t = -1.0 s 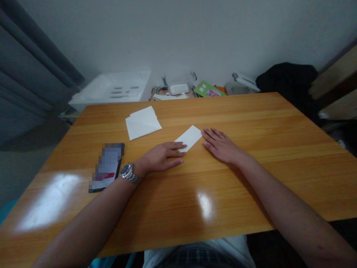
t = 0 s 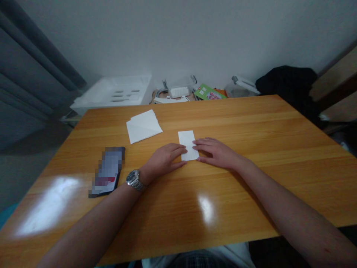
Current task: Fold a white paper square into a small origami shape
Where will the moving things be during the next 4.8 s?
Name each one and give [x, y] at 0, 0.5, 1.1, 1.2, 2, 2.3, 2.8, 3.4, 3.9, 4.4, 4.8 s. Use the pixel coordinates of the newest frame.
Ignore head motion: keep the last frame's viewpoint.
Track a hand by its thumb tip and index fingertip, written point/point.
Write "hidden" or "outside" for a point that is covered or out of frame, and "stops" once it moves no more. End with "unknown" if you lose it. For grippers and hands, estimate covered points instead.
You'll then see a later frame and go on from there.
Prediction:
small folded white paper: [188, 144] [188, 145] [188, 145] [188, 145] [190, 147] [190, 148] [188, 149] stops
left hand: [186, 163]/[187, 153] [185, 158]/[187, 154] [186, 159]/[186, 152] [184, 155]/[185, 152] [184, 154]/[186, 151] [185, 153]/[186, 137] [185, 154]/[187, 146] [185, 153]/[186, 145] stops
right hand: [198, 159]/[192, 150] [197, 160]/[192, 151] [197, 151]/[194, 150] [197, 151]/[194, 149] [198, 151]/[200, 155] [197, 151]/[201, 156] [197, 151]/[200, 155] [197, 154]/[199, 154] [197, 153]/[199, 154] [196, 151]/[198, 150] [196, 152]/[192, 144]

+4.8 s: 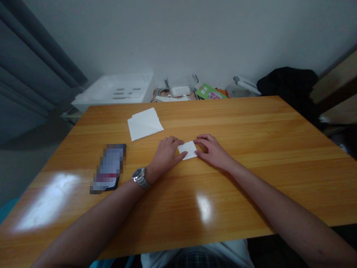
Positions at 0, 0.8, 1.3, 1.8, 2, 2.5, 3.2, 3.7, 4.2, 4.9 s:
small folded white paper: [187, 150] [190, 153] [190, 153] [192, 155] [192, 153] [193, 156] [195, 159] [193, 155] stops
left hand: [186, 153]/[184, 144] [187, 155]/[187, 145] [187, 155]/[186, 146] [188, 149]/[188, 147] [188, 147]/[187, 146] [190, 149]/[189, 147] [192, 150]/[189, 151] [189, 147]/[187, 148] stops
right hand: [196, 151]/[193, 143] [198, 152]/[196, 145] [197, 149]/[194, 143] [197, 149]/[194, 140] [196, 147]/[194, 142] [195, 148]/[195, 147] [194, 149]/[195, 151] [194, 148]/[194, 149] [195, 146]/[196, 149] [195, 147]/[195, 145]

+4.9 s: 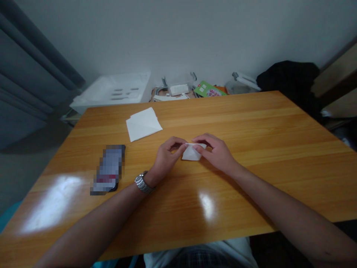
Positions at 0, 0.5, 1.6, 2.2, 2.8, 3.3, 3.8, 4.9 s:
small folded white paper: [192, 152] [187, 148] [188, 147] [188, 147] [189, 147] [189, 148] [189, 148] [190, 156]
left hand: [187, 145]/[185, 145] [183, 142]/[181, 142] [183, 141]/[180, 142] [183, 140]/[180, 141] [182, 140]/[179, 141] [183, 140]/[179, 141] [184, 141]/[180, 143] [189, 148]/[187, 149]
right hand: [194, 146]/[194, 144] [197, 144]/[199, 144] [198, 143]/[195, 141] [198, 145]/[194, 140] [199, 144]/[195, 141] [198, 147]/[195, 142] [198, 143]/[196, 145] [194, 149]/[194, 152]

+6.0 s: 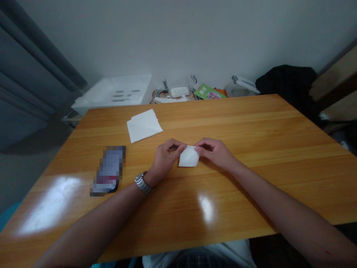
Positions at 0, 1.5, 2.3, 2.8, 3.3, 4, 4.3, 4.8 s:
small folded white paper: [189, 156] [195, 151] [194, 144] [195, 143] [194, 147] [191, 152] stops
right hand: [195, 149]/[194, 150] [199, 142]/[198, 145] [191, 154]/[189, 149] [191, 152]/[190, 153] [193, 155]/[195, 157] [195, 147]/[193, 152] [197, 143]/[196, 147] [197, 144]/[197, 150]

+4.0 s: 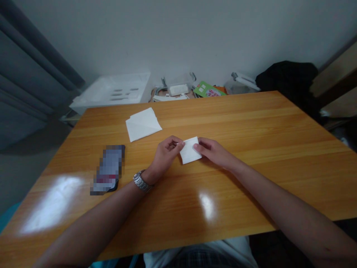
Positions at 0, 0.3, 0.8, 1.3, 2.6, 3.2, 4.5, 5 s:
small folded white paper: [190, 150] [191, 153] [191, 153] [188, 153] [188, 154] [188, 160] stops
right hand: [194, 146]/[192, 150] [196, 142]/[195, 145] [196, 143]/[196, 148] [195, 145]/[195, 151] [193, 150]/[192, 155] [194, 156]/[195, 161] [193, 150]/[192, 154] [194, 150]/[191, 153]

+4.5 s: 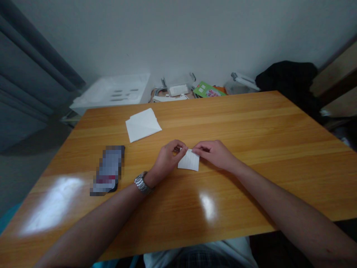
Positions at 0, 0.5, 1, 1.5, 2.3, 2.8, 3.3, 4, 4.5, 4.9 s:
small folded white paper: [189, 160] [188, 159] [189, 155] [189, 155] [194, 150] [194, 147] [191, 147] [191, 149] [188, 149] [186, 144]
left hand: [187, 148]/[186, 150] [187, 148]/[186, 150] [185, 143]/[183, 148] [184, 143]/[182, 148] [188, 157]/[192, 145] [190, 158]/[191, 145] [190, 157]/[190, 148] [187, 152]/[187, 150] [183, 150]/[185, 149] [176, 145]/[177, 145]
right hand: [193, 150]/[192, 155] [194, 150]/[191, 153] [196, 147]/[194, 150] [196, 146]/[195, 152] [201, 143]/[199, 146] [199, 145]/[195, 142] [196, 151]/[190, 147] [198, 150]/[202, 150] [197, 154]/[193, 153] [196, 157]/[193, 154]

